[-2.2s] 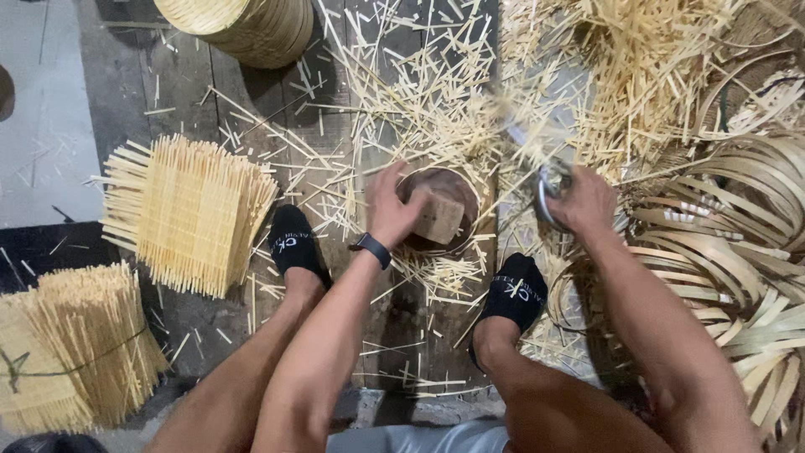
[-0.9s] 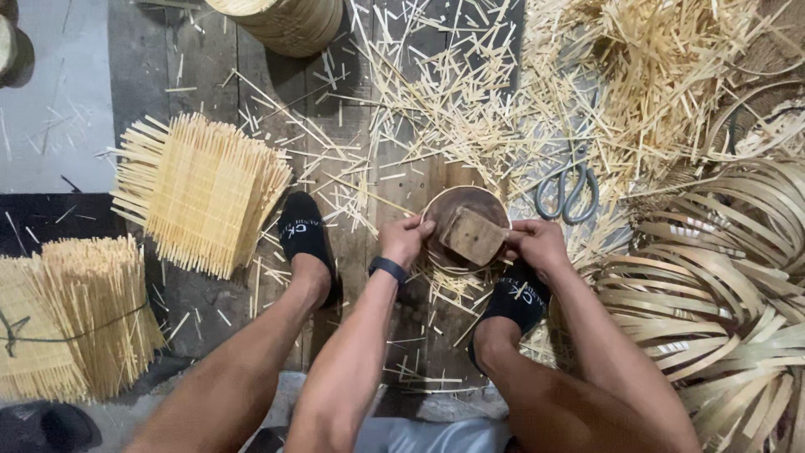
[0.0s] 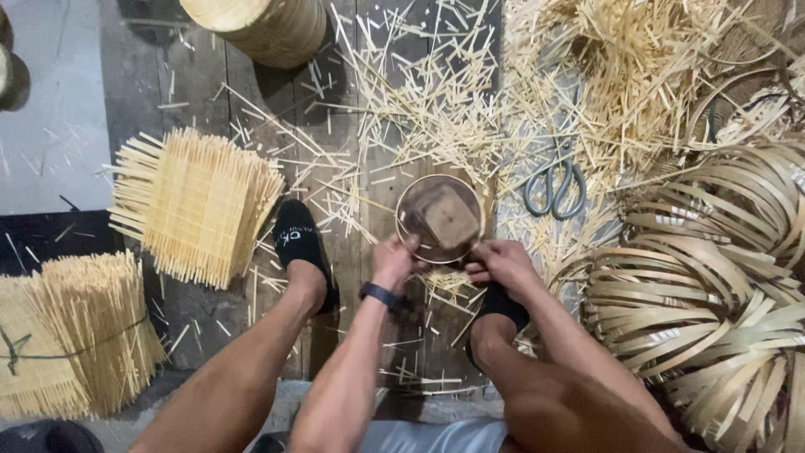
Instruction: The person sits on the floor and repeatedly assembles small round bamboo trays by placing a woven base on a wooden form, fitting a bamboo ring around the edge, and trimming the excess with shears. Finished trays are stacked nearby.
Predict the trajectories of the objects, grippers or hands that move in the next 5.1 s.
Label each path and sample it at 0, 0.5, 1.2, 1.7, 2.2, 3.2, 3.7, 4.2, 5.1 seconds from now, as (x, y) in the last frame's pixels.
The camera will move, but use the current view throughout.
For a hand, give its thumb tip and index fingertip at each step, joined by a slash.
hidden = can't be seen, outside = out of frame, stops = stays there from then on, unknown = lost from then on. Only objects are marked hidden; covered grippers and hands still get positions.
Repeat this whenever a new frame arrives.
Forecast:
round wooden form: (444, 219) (483, 212) (499, 220) (514, 220) (520, 225) (447, 207) (435, 204) (435, 202) hidden
round woven bamboo tray: (440, 219) (465, 198) (417, 205) (401, 194) outside stops
woven bamboo base: hidden hidden hidden hidden hidden (193, 205) (188, 201) (224, 165) (428, 204)
left hand: (418, 234)/(421, 233) (456, 194)/(450, 192) (383, 167)/(383, 181) (423, 236)/(429, 213) (255, 35)/outside (423, 198)/(424, 186) (234, 198)/(214, 187) (252, 180)/(259, 189) (386, 207)/(379, 194)
right hand: (475, 245)/(471, 244) (460, 233)/(488, 208) (518, 221)/(514, 218) (530, 225)/(531, 223) (538, 229)/(537, 229) (491, 195)/(464, 190) (472, 214)/(465, 229) (496, 208)/(487, 218) (467, 212)/(474, 207)

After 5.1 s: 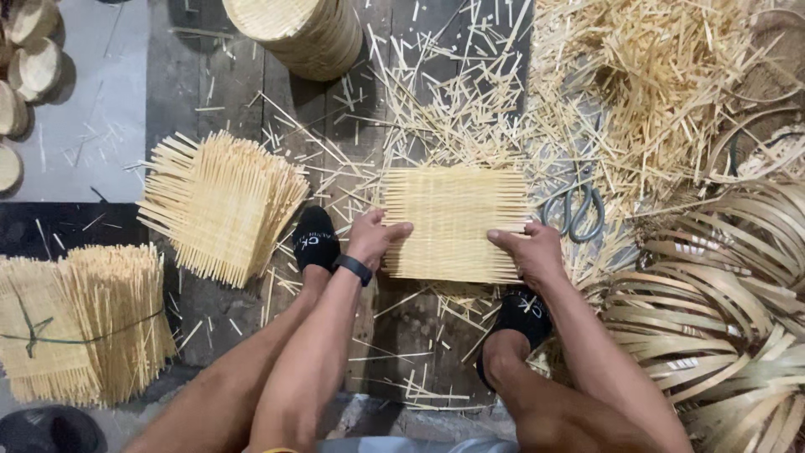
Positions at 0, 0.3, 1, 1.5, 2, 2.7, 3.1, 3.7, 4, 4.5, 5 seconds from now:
woven bamboo base: (453, 224) (457, 220) (476, 211) stops
thin bamboo ring: hidden hidden hidden outside outside outside (599, 371) (537, 342) (488, 209) (475, 262) (467, 222)
left hand: (410, 223)/(402, 209) (409, 224)/(403, 213) (385, 198)/(370, 186) (357, 195)/(341, 187) (363, 196)/(344, 187) (513, 169)/(510, 152) (563, 202)/(562, 285) (480, 215)/(479, 271) (407, 178)/(439, 179) (438, 190)/(420, 213) (420, 207)/(417, 199)
right hand: (491, 234)/(498, 229) (497, 230)/(503, 225) outside outside outside outside (586, 292)/(591, 276) (499, 259)/(506, 258) (585, 189)/(555, 184) (529, 209)/(541, 229) (517, 219)/(525, 212)

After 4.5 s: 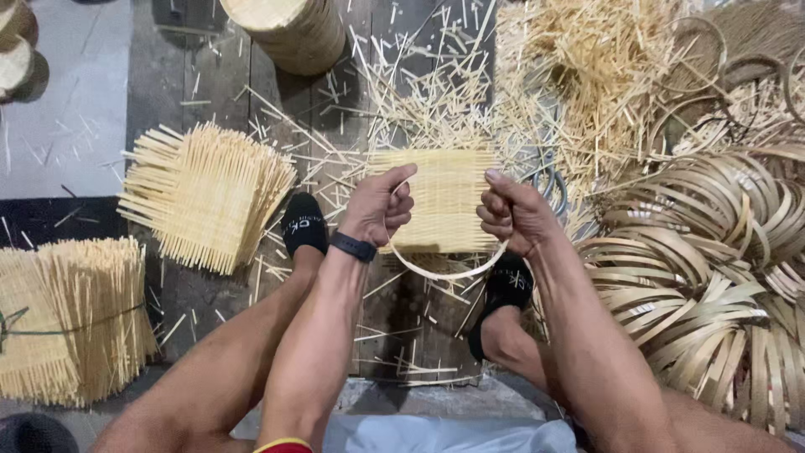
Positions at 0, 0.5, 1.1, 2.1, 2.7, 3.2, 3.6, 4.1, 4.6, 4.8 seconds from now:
metal shears: (548, 182) (548, 182) (548, 182) (548, 182) (548, 182) (548, 182) (548, 182) (542, 185) (532, 199) (518, 234)
woven bamboo base: (440, 201) (440, 201) (440, 201) (440, 201) (449, 197) (432, 219) (457, 197) (446, 206) stops
thin bamboo ring: (447, 226) (434, 205) (432, 211) (433, 211) (440, 205) (432, 219) (454, 203) hidden hidden hidden
left hand: (410, 167)/(396, 188) (392, 194)/(388, 187) (390, 208)/(385, 199) (391, 208)/(383, 203) (432, 168)/(434, 163) (424, 172)/(419, 183) (450, 191)/(446, 171) (431, 231)/(411, 204) (456, 225)/(449, 174) (453, 229)/(438, 177)
right hand: (489, 175)/(499, 193) (477, 200)/(483, 194) (474, 204)/(478, 195) (462, 206)/(473, 192) (419, 240)/(417, 204) (443, 166)/(446, 184) (576, 139)/(589, 165) (532, 216)/(554, 207) (522, 220)/(520, 219) (514, 241)/(524, 252)

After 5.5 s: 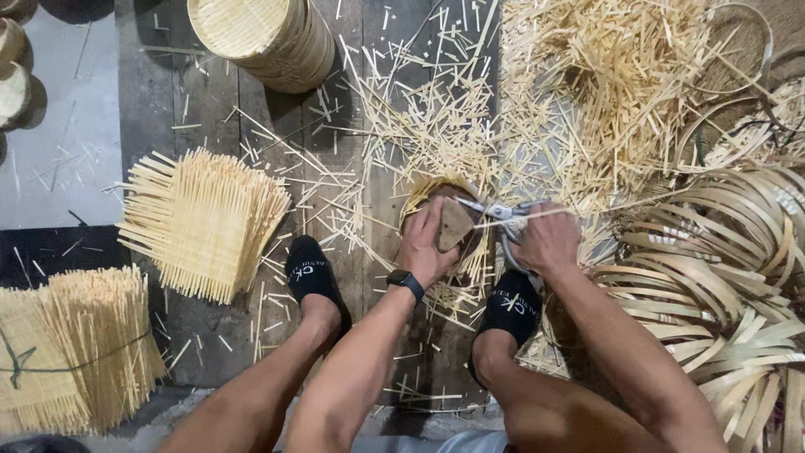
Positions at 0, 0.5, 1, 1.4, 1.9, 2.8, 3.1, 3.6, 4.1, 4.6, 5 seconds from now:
metal shears: (501, 214) (500, 213) (496, 210) (496, 212) (492, 213) (490, 211) (503, 213) (504, 214) (539, 193) (574, 184) (574, 184)
round wooden form: (447, 223) (451, 234) (449, 232) (448, 236) (445, 235) (446, 235) (438, 231) (440, 236) (440, 240) (453, 253) (453, 250)
woven bamboo base: (447, 220) (447, 229) (445, 232) (445, 236) (442, 235) (444, 233) (437, 230) (439, 236) (439, 240) (456, 244) (456, 244)
left hand: (455, 248)/(436, 194) (438, 260)/(456, 208) (458, 254)/(435, 203) (445, 267)/(451, 212) (456, 256)/(429, 198) (434, 264)/(453, 211) (458, 255)/(417, 201) (433, 270)/(446, 206) (433, 252)/(433, 199) (447, 209)/(443, 209) (447, 206)/(442, 204)
right hand: (512, 233)/(540, 223) (516, 231)/(540, 222) (514, 228)/(535, 211) (513, 229)/(534, 218) (511, 230)/(531, 219) (515, 228)/(527, 218) (514, 229)/(535, 217) (521, 230)/(541, 221) (540, 221)/(559, 203) (485, 236)/(487, 235) (488, 234)/(492, 235)

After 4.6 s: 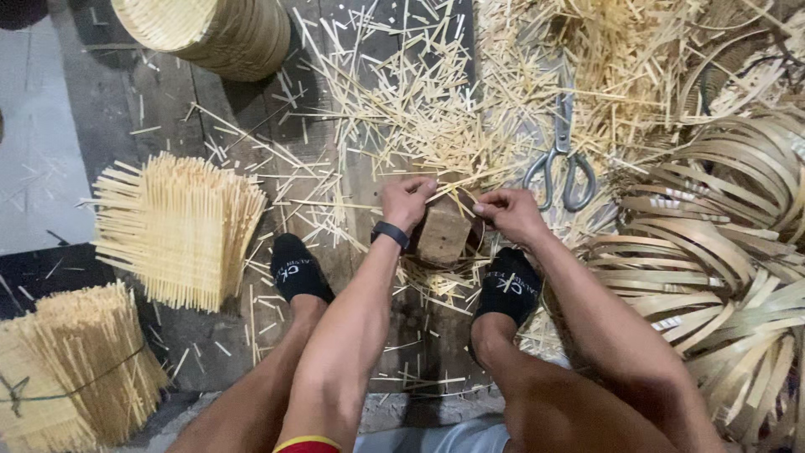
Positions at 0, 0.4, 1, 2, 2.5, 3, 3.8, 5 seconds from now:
round wooden form: (443, 229) (444, 226) (441, 219) (457, 220) (505, 214) (508, 214) (496, 215) (387, 224)
woven bamboo base: (444, 220) (445, 220) (440, 220) (439, 207) (412, 207) (404, 175) outside outside
thin bamboo ring: (444, 220) (445, 220) (440, 220) (439, 207) (412, 207) (404, 175) outside outside
left hand: (432, 183)/(429, 184) (432, 180)/(428, 178) (402, 222)/(396, 221) (419, 232)/(412, 220) (371, 173)/(380, 180) (410, 223)/(424, 202) (202, 44)/(202, 20) (134, 67)/(149, 67)
right hand: (474, 208)/(476, 206) (477, 205)/(483, 206) (480, 224)/(485, 225) (475, 220)/(477, 208) (525, 212)/(507, 195) (528, 216)/(522, 197) (516, 222)/(516, 206) (367, 61)/(389, 33)

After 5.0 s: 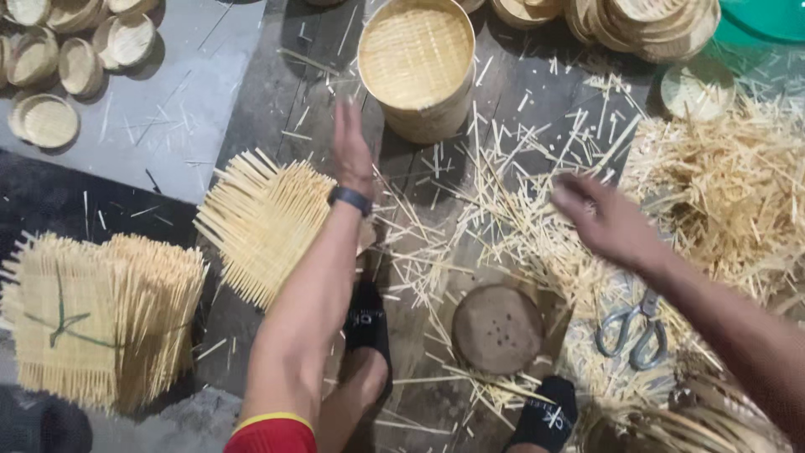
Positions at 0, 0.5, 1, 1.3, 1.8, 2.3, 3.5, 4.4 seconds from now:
woven bamboo base: (416, 52) (434, 66) (424, 64) (435, 50) (435, 50) hidden hidden hidden
thin bamboo ring: (416, 52) (434, 66) (424, 64) (435, 50) (435, 50) hidden hidden hidden
woven bamboo base: (274, 226) (274, 226) (274, 226) (274, 226) (304, 214) (510, 313) stops
left hand: (348, 104)/(339, 98) (356, 66)/(365, 63) (355, 62)/(364, 62) (353, 88)/(325, 81) (338, 242)/(320, 242) (506, 341)/(526, 332) (484, 346)/(482, 351) (484, 350)/(480, 347)
right hand: (556, 198)/(565, 177) (485, 48)/(476, 79) (474, 44)/(467, 77) (549, 59)/(552, 107) (657, 444)/(660, 424) (594, 315)/(571, 313) (545, 315)/(555, 301) (545, 320)/(555, 307)

